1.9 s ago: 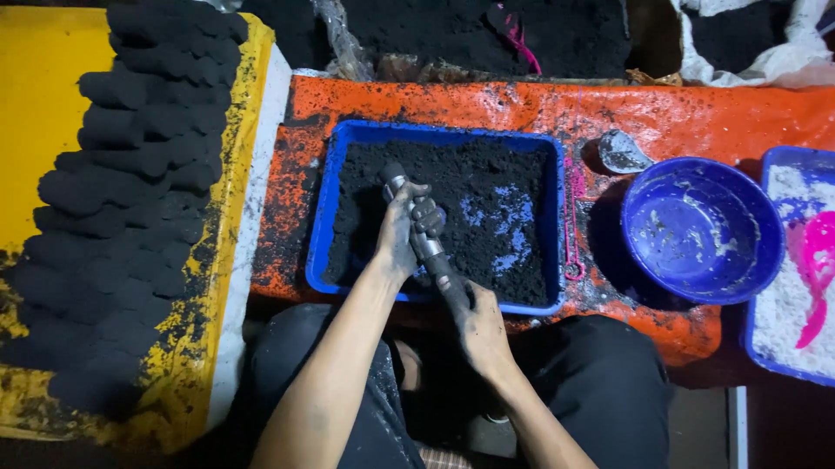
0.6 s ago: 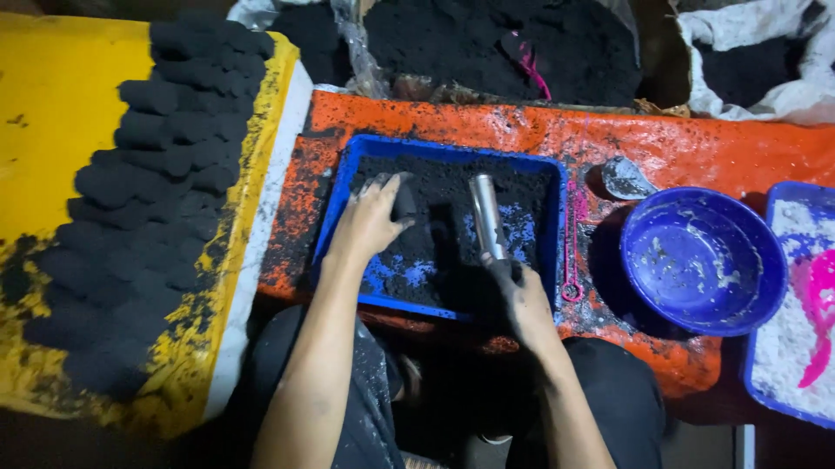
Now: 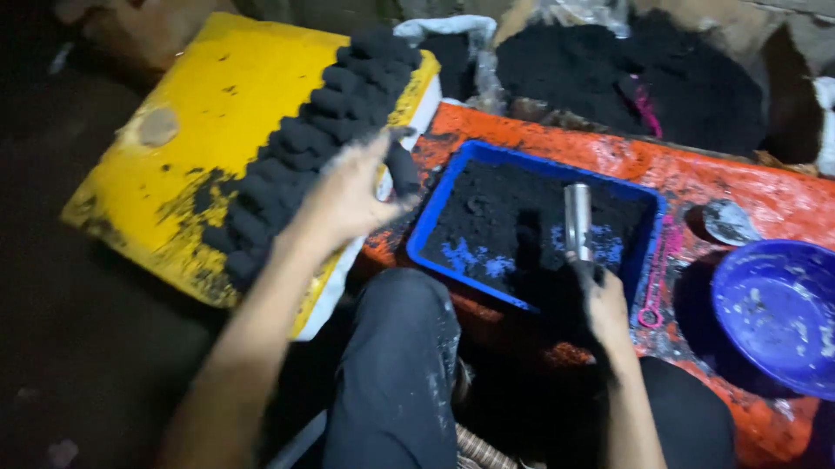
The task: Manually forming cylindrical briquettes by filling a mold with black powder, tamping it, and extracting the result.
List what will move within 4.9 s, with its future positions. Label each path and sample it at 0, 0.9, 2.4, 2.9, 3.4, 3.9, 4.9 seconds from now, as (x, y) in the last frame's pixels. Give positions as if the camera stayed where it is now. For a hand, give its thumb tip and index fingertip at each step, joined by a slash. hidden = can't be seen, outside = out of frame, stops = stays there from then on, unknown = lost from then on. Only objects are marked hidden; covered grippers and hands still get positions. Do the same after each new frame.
shiny metal tube mold: (578, 221) (564, 228) (567, 228) (566, 221) (529, 225) (511, 205) (502, 210)
dark tamping rod: (584, 287) (563, 289) (572, 285) (579, 278) (556, 258) (544, 231) (612, 247)
black cylindrical briquette: (402, 169) (172, 257) (207, 251) (220, 251) (220, 251) hidden hidden
left hand: (416, 207)/(386, 139) (197, 268)/(151, 229) (224, 274)/(182, 231) (353, 222)/(371, 187) (540, 197)/(522, 196) (516, 173)/(512, 176) (498, 158)/(507, 160)
right hand: (570, 258)/(571, 274) (560, 257)/(563, 284) (560, 261)/(570, 268) (561, 253)/(561, 270) (529, 250)/(518, 280) (556, 261)/(529, 279) (610, 292)/(630, 286)

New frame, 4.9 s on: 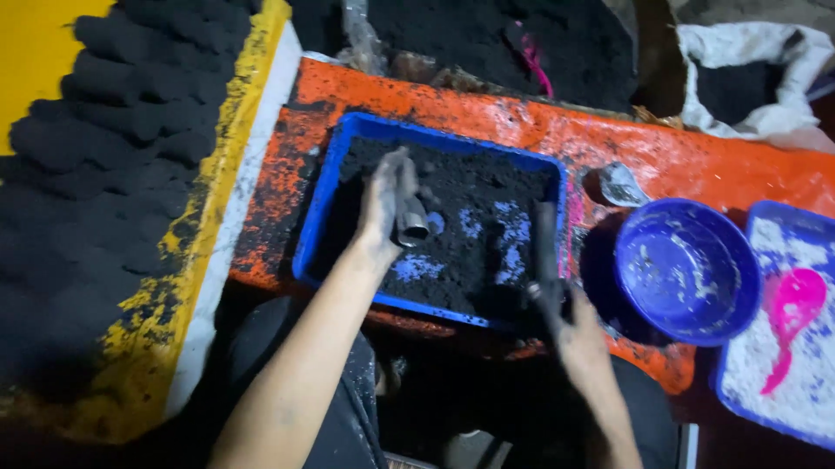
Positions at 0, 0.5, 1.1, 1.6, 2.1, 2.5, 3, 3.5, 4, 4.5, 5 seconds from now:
shiny metal tube mold: (411, 219) (446, 214) (432, 161) (368, 125) (374, 122) (464, 188) (464, 207) (450, 188) (447, 181) (461, 192) (453, 186)
dark tamping rod: (547, 261) (534, 237) (512, 197) stops
left hand: (397, 151)/(408, 151) (437, 167)/(448, 183) (458, 167)/(433, 143) (394, 118)/(383, 125) (404, 128)/(388, 127) (478, 204)/(457, 168) (458, 223)/(458, 197) (452, 208)/(445, 185) (456, 206)/(448, 181) (460, 214)/(459, 177) (461, 206)/(455, 174)
right hand: (543, 300)/(556, 281) (458, 208)/(456, 179) (443, 218)/(462, 181) (379, 226)/(400, 162) (429, 185)/(431, 183) (547, 112)/(514, 109) (523, 114)/(491, 129) (500, 168)/(499, 149) (453, 290)/(435, 251) (494, 179)/(492, 166) (502, 223)/(504, 208)

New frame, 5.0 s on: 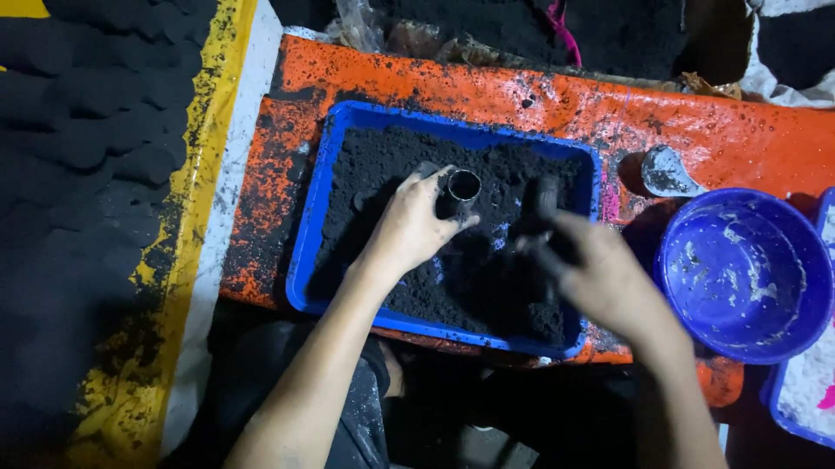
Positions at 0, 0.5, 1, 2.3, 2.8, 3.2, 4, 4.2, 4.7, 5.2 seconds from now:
right hand: (522, 249)/(524, 225) (446, 325)/(434, 294) (498, 311)/(495, 300) (404, 319)/(397, 289) (412, 311)/(416, 304) (520, 195)/(512, 226) (482, 267)/(475, 200) (492, 254)/(478, 238) (512, 173)/(508, 154) (509, 261)/(504, 229)

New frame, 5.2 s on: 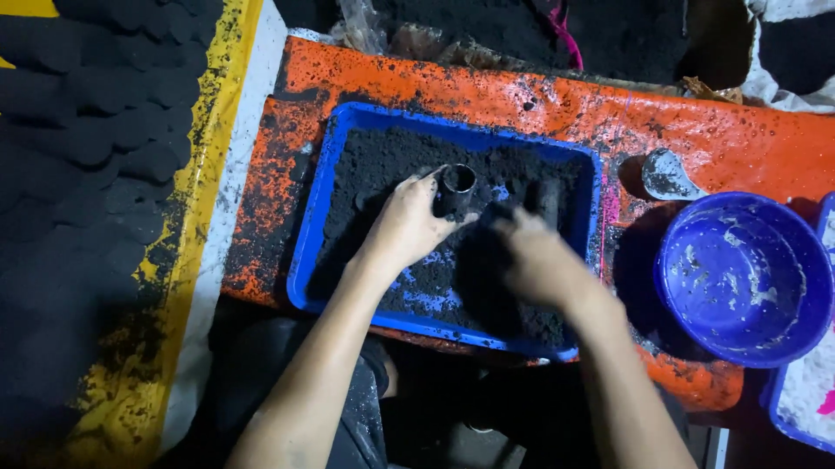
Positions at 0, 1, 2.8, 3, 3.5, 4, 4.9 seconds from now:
shiny metal tube mold: (455, 189) (465, 192) (457, 202) (463, 206) (461, 214) (452, 208) (460, 201)
dark tamping rod: (548, 221) (548, 221) hidden (487, 175) (466, 202) (435, 197) (447, 174)
left hand: (472, 216)/(459, 179) (476, 218)/(460, 201) (457, 223)/(452, 209) (467, 223)/(462, 206) (463, 234)/(455, 204) (452, 227)/(452, 204) (456, 223)/(457, 188)
right hand: (510, 261)/(505, 229) (535, 229)/(536, 204) unknown

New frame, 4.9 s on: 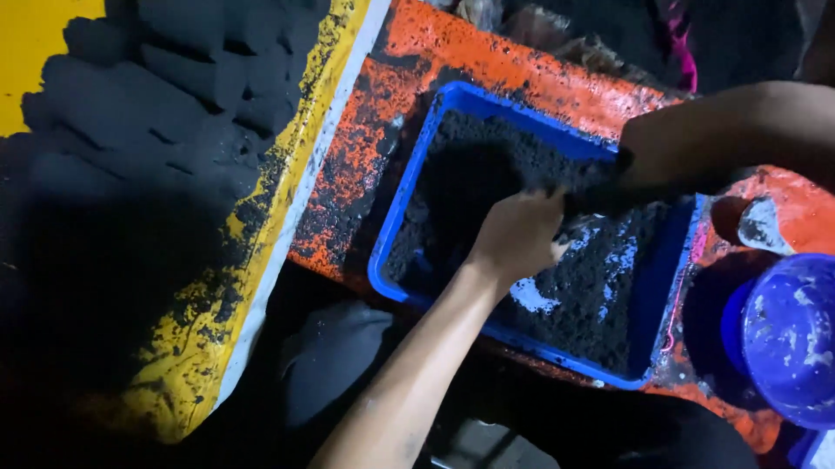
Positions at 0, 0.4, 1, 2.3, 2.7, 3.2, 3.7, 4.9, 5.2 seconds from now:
shiny metal tube mold: (569, 211) (553, 226) (566, 233) (576, 219) (670, 234) (612, 237) (567, 213) (564, 231) (579, 227)
dark tamping rod: (611, 193) (566, 221) (600, 233) (596, 213) (759, 295) (636, 327) (609, 290) (586, 303) (602, 299)
left hand: (560, 233)/(566, 197) (545, 249)/(555, 223) (554, 251)/(568, 214) (562, 238)/(573, 216) (627, 221)/(622, 156) (638, 186)/(605, 156) (588, 154)/(566, 183) (593, 201)/(574, 214) (610, 185)/(593, 207)
right hand: (595, 214)/(623, 217) (612, 220)/(639, 223) (601, 239)/(655, 252) (635, 212)/(639, 226) (742, 331)/(750, 311) (607, 311)/(601, 287) (594, 317)/(608, 290) (569, 297)/(563, 300) (581, 293)/(573, 306)

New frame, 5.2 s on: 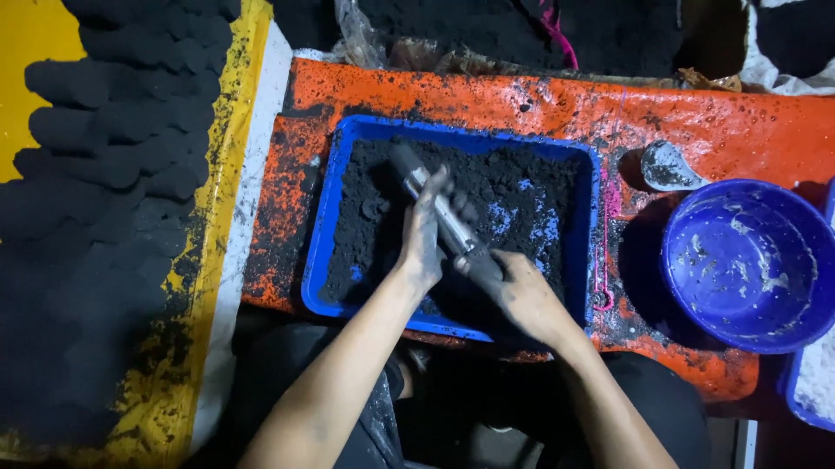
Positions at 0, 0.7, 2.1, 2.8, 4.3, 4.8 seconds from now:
shiny metal tube mold: (441, 211) (427, 224) (423, 228) (448, 236) (460, 224) (510, 204)
dark tamping rod: (485, 268) (484, 274) (477, 278) (488, 275) (504, 272) (549, 258)
black cylindrical briquette: (403, 159) (380, 176) (378, 178) (410, 181) (395, 167) hidden
left hand: (445, 169)/(448, 190) (345, 150)/(384, 145) (351, 136)/(376, 156) (386, 134)/(413, 156) (383, 133)/(395, 135) (428, 193)/(417, 199)
right hand: (459, 267)/(468, 282) (453, 277)/(463, 286) (454, 282)/(467, 303) (451, 270)/(466, 244) (469, 262)/(482, 245) (507, 238)/(520, 232)

